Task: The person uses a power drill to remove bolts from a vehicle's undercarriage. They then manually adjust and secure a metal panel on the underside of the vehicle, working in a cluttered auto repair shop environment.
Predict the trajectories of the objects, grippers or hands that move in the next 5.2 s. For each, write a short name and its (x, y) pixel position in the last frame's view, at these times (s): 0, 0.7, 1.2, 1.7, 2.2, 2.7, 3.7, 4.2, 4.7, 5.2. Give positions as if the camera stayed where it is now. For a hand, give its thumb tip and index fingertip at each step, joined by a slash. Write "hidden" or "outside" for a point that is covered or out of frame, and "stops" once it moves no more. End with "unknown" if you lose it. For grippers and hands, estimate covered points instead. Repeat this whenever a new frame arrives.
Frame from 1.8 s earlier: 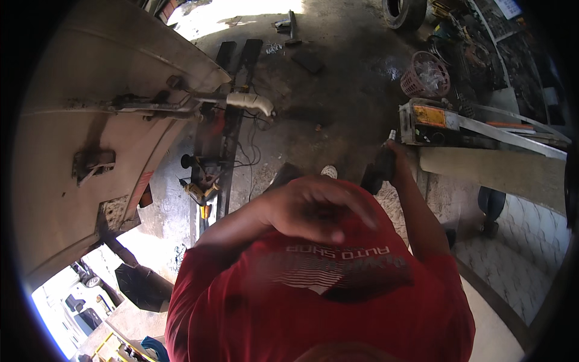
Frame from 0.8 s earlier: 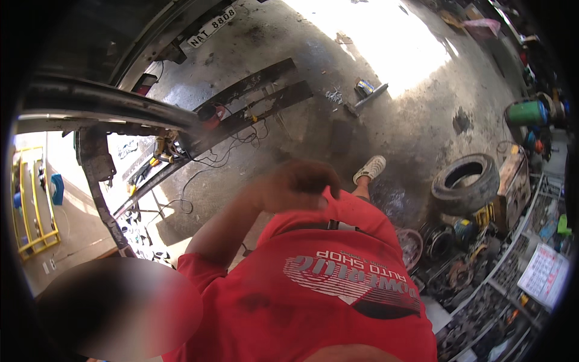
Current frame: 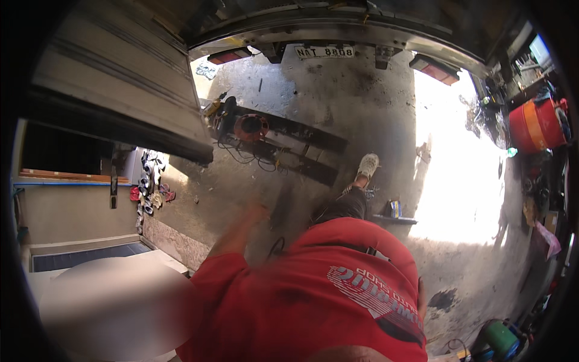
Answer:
black cordless drill: hidden (450, 119) (388, 33) (278, 11) (274, 5) stops
thin dark pen-like tool: hidden hidden hidden hidden hidden hidden hidden (192, 38) (214, 23) hidden
left hand: (271, 213)/(267, 213) (305, 124)/(302, 123) (339, 155)/(338, 158) (290, 92)/(291, 96) (233, 87)/(236, 90) (247, 100)/(249, 103) (244, 122)/(247, 126) (246, 121)/(248, 126) (242, 116)/(245, 118) (318, 130)/(317, 129)
right hand: (423, 276)/(412, 278) (433, 91)/(426, 100) (375, 16)/(377, 34) (262, 10)/(273, 13) (254, 3)/(266, 0) (228, 19)/(232, 23) (176, 49)/(178, 49) (195, 32)/(192, 34) (215, 19)/(214, 22) (241, 31)/(245, 33)

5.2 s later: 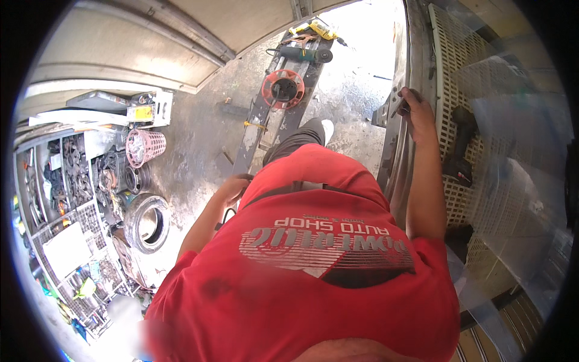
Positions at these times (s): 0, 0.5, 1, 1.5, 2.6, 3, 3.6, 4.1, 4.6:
flat dark metal plate: hidden hidden hidden hidden (297, 246) (297, 246) (297, 246) (300, 245) (273, 245)
left hand: (249, 183)/(255, 179) (230, 217)/(237, 207) (210, 251)/(213, 247) (223, 243)/(224, 241) (202, 272)/(198, 267) (200, 265)/(198, 260) (198, 257)/(196, 256) (199, 255)/(197, 254) (204, 256)/(202, 252)
right hand: (404, 90)/(401, 94) (340, 131)/(339, 135) (312, 223)/(316, 222) (289, 271)/(295, 273) (246, 301)/(244, 300) (272, 265)/(276, 267) (289, 242)/(295, 248) (300, 239)/(299, 248) (272, 246)/(271, 245)

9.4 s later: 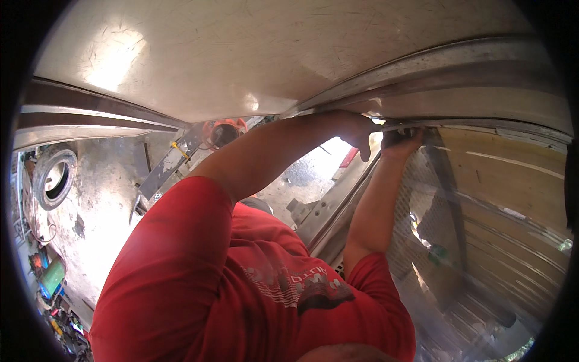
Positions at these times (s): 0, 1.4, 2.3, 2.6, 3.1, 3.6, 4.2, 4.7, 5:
flat dark metal plate: (395, 134) (413, 122) (408, 115) stops
large cream truck door: (235, 59) (403, 55) (474, 140) (474, 148) stops
thin dark pen-like tool: hidden hidden hidden hidden hidden (390, 128) (408, 125) stops
left hand: (362, 160)/(374, 132) (357, 155)/(366, 117) (353, 145)/(363, 116) (344, 149)/(352, 120) (353, 154)/(362, 127) (325, 169)/(330, 139) (296, 170)/(300, 143) (284, 169)/(287, 146) (282, 173)/(285, 150)
right hand: (423, 125)/(413, 113) (422, 119)/(410, 114) (419, 112)/(401, 113) (421, 112)/(403, 114) (413, 119)/(406, 114) (397, 133)/(399, 127) (406, 134)/(406, 132) (409, 133)/(408, 135) (409, 126)/(409, 129)

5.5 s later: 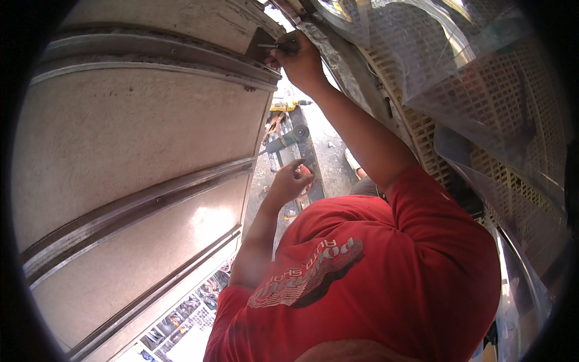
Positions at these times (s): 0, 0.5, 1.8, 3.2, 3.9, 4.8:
large cream truck door: (140, 152) (140, 152) (140, 152) (140, 152) (140, 152) (152, 197)
left hand: (312, 179)/(302, 162) (313, 182)/(305, 167) (316, 182)/(309, 166) (233, 284)/(235, 286) (159, 288)/(163, 278) (156, 288)/(160, 275)
right hand: (275, 51)/(279, 44) (267, 52)/(272, 47) (259, 49)/(262, 45) (276, 80)/(268, 53) stops

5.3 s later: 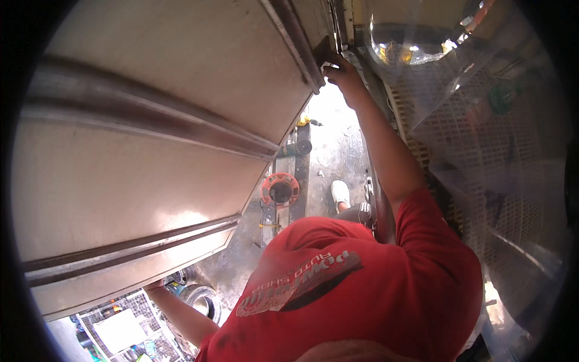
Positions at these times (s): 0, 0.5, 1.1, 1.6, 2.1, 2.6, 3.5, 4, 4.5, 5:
flat dark metal plate: (323, 52) (337, 54) hidden hidden hidden hidden hidden hidden hidden hidden
large cream truck door: (167, 127) (169, 197) (172, 212) (295, 289) (435, 324) (344, 290) stops
left hand: (124, 268)/(131, 253) (147, 279)/(152, 259) (172, 298)/(174, 277) (232, 350)/(235, 328) (287, 349)/(295, 331) (275, 319)/(280, 309) outside outside (220, 318)/(220, 311) (219, 320)/(221, 312)
right hand: (323, 74)/(326, 56) (330, 64)/(337, 47) (330, 140)/(337, 118) (321, 209)/(323, 190) (349, 259)/(348, 236) (353, 276)/(351, 249) (351, 301)/(344, 272) (401, 316)/(388, 288) (389, 297)/(391, 283) (282, 289)/(285, 284)

